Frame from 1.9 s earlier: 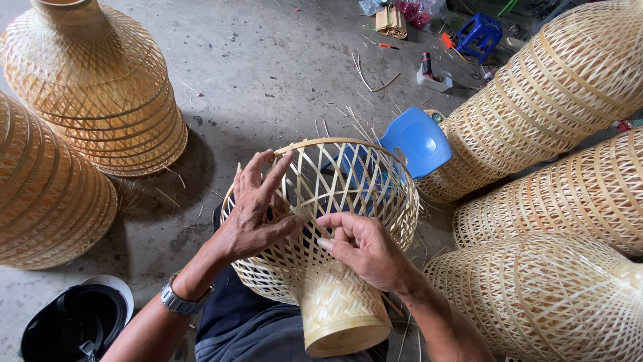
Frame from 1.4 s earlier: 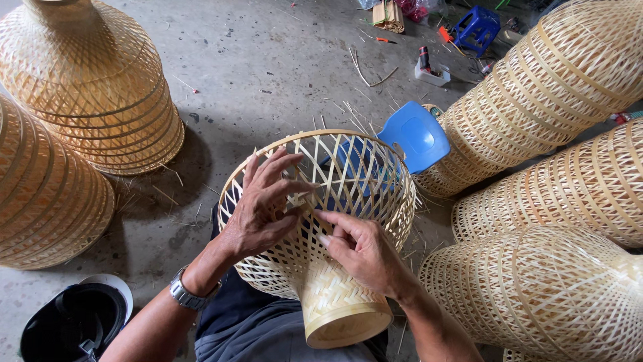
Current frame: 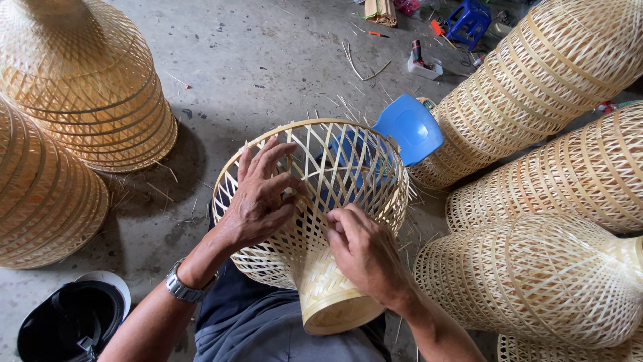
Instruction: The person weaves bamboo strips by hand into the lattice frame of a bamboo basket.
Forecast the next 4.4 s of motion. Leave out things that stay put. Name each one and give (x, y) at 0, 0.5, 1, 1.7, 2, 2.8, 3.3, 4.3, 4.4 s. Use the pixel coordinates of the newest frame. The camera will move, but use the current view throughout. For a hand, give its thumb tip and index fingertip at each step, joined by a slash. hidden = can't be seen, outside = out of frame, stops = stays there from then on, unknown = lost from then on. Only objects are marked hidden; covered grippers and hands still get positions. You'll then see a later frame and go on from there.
thin bamboo strip: (318, 212) (328, 222) (328, 221) (330, 220) (322, 215) (321, 215) (334, 220) stops
left hand: (293, 206)/(304, 193) (292, 202)/(302, 191) (290, 204)/(303, 190) (311, 220)/(304, 191) (310, 223)/(304, 189) (309, 223)/(306, 194) (306, 217)/(306, 188) stops
right hand: (332, 231)/(333, 223) (348, 244)/(357, 239) (343, 238)/(353, 237) (340, 236)/(346, 227) (332, 230)/(333, 216) (335, 228)/(333, 218) (353, 234)/(354, 230) (345, 235)/(342, 228) (341, 237)/(338, 233)

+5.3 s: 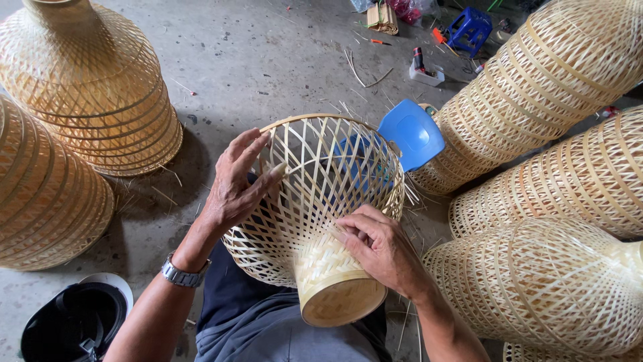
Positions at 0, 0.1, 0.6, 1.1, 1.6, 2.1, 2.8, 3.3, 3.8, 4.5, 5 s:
woven bamboo lattice basket: (314, 213) (315, 215) (315, 215) (333, 145) (320, 213) (321, 211) (327, 214) stops
thin bamboo strip: (328, 225) (328, 226) (345, 238) (345, 208) (344, 178) (349, 182) (359, 192) stops
left hand: (280, 174)/(267, 135) (264, 158)/(251, 127) (245, 141)/(253, 152) (238, 161)/(248, 160) (238, 209)/(285, 185) (240, 212)/(290, 182) (245, 221)/(299, 198) (249, 227)/(301, 201) (252, 228)/(306, 204) stops
right hand: (338, 235)/(338, 221) (339, 237)/(339, 227) (383, 313)/(377, 306) (386, 215)/(393, 209) (391, 205)/(397, 199) (389, 214)/(397, 209) (326, 244)/(335, 208) (320, 248)/(333, 206) (320, 254)/(333, 204) (316, 260)/(332, 204) (322, 260)/(335, 208)

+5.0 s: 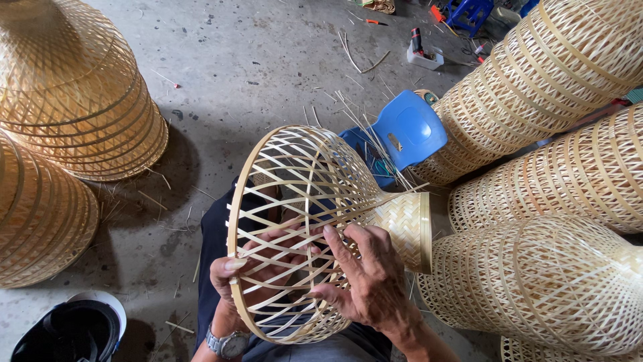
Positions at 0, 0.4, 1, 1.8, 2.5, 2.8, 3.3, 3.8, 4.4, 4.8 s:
thin bamboo strip: (357, 211) (348, 218) (343, 223) (341, 221) (339, 221) (339, 221) (351, 216) (344, 221) stops
right hand: (317, 293)/(330, 231) (357, 235)/(350, 217) (350, 226)/(347, 223) (356, 222)/(348, 212) (352, 222)/(346, 211) (349, 218)/(346, 209) (375, 216)/(361, 209) (356, 227)/(348, 219) (364, 219)/(350, 215) (364, 219)/(346, 209)

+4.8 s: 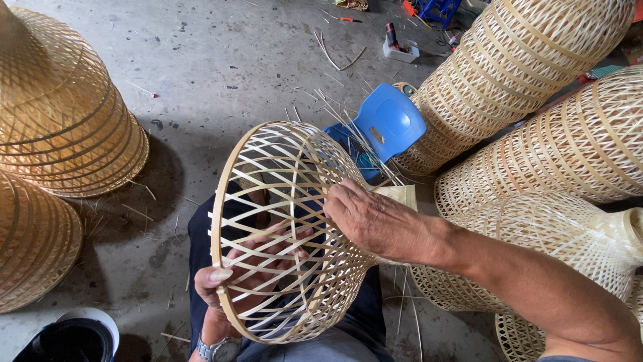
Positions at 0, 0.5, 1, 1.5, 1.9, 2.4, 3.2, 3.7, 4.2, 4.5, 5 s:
thin bamboo strip: (325, 218) (325, 217) (323, 217) (324, 217) (325, 218) (342, 208) (329, 220) stops
left hand: (223, 272)/(285, 225) (220, 273)/(285, 222) (220, 271)/(286, 221) (222, 267)/(285, 220) (219, 270)/(282, 223) (215, 268)/(278, 222) (211, 274)/(266, 233) (214, 279)/(281, 234) (217, 277)/(282, 233) (218, 277)/(286, 233) (219, 276)/(282, 226)
right hand: (348, 212)/(330, 203) (345, 220)/(332, 209) (344, 218)/(333, 209) (341, 223)/(331, 209) (344, 224)/(336, 213) (351, 214)/(346, 203) (345, 227)/(335, 220) (349, 227)/(335, 219) (350, 219)/(341, 216) (351, 219)/(347, 213) (348, 217)/(355, 213)

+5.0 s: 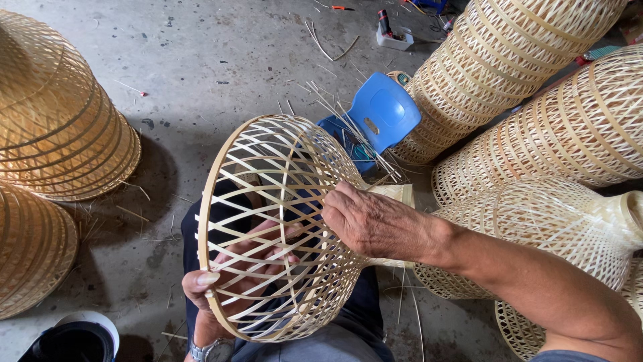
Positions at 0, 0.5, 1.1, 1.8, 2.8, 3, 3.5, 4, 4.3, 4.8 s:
woven bamboo lattice basket: (295, 226) (293, 227) (292, 230) (291, 229) (286, 224) (291, 205) (310, 161) (311, 160) (312, 161) (309, 194)
thin bamboo strip: (323, 215) (321, 214) (332, 210) (331, 208) (315, 195) (323, 183) (333, 173) (338, 176) (340, 178) (337, 203)
left hand: (211, 276)/(276, 223) (205, 273)/(271, 221) (205, 275)/(270, 223) (203, 273)/(268, 221) (185, 259)/(249, 210) (199, 250)/(240, 208) (207, 200)/(209, 175) (204, 185)/(212, 169) (206, 182)/(213, 168) (233, 137)/(236, 134)
right hand: (342, 211)/(349, 207) (337, 217)/(334, 209) (348, 217)/(338, 208) (345, 210)/(333, 203) (363, 243)/(367, 240) (369, 232)/(377, 238) (349, 232)/(370, 249) (348, 234)/(359, 243) (348, 234)/(359, 243) (319, 288)/(331, 271)

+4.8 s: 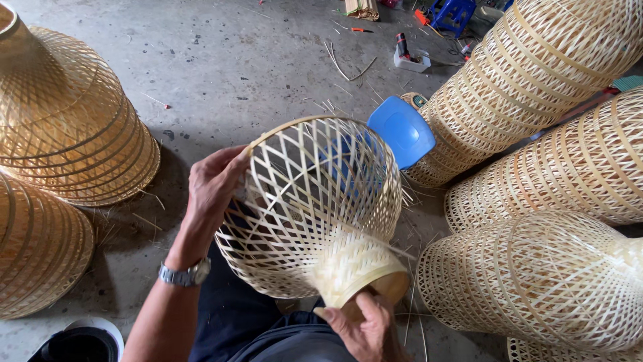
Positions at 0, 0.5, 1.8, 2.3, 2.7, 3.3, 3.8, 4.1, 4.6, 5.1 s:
woven bamboo lattice basket: (316, 213) (307, 223) (353, 189) (342, 196) (317, 226) (302, 229) (293, 231) stops
thin bamboo strip: (344, 223) (332, 230) (375, 184) (364, 190) (338, 221) (320, 229) (312, 233) stops
left hand: (244, 154)/(248, 149) (254, 146)/(262, 145) (239, 210)/(259, 204) (242, 208)/(226, 182) (267, 226)/(218, 182) (257, 225)/(213, 184) (225, 229)/(197, 195) (270, 264)/(234, 236) (266, 262)/(238, 234) (258, 248)/(247, 236)
right hand: (321, 311)/(335, 292) (327, 324)/(323, 300) (408, 241)/(410, 236) (394, 249)/(397, 246) (354, 288)/(359, 284) (358, 272)/(351, 254) (332, 336)/(313, 279) (328, 327)/(310, 276) (323, 325)/(306, 274) (319, 326)/(305, 277)

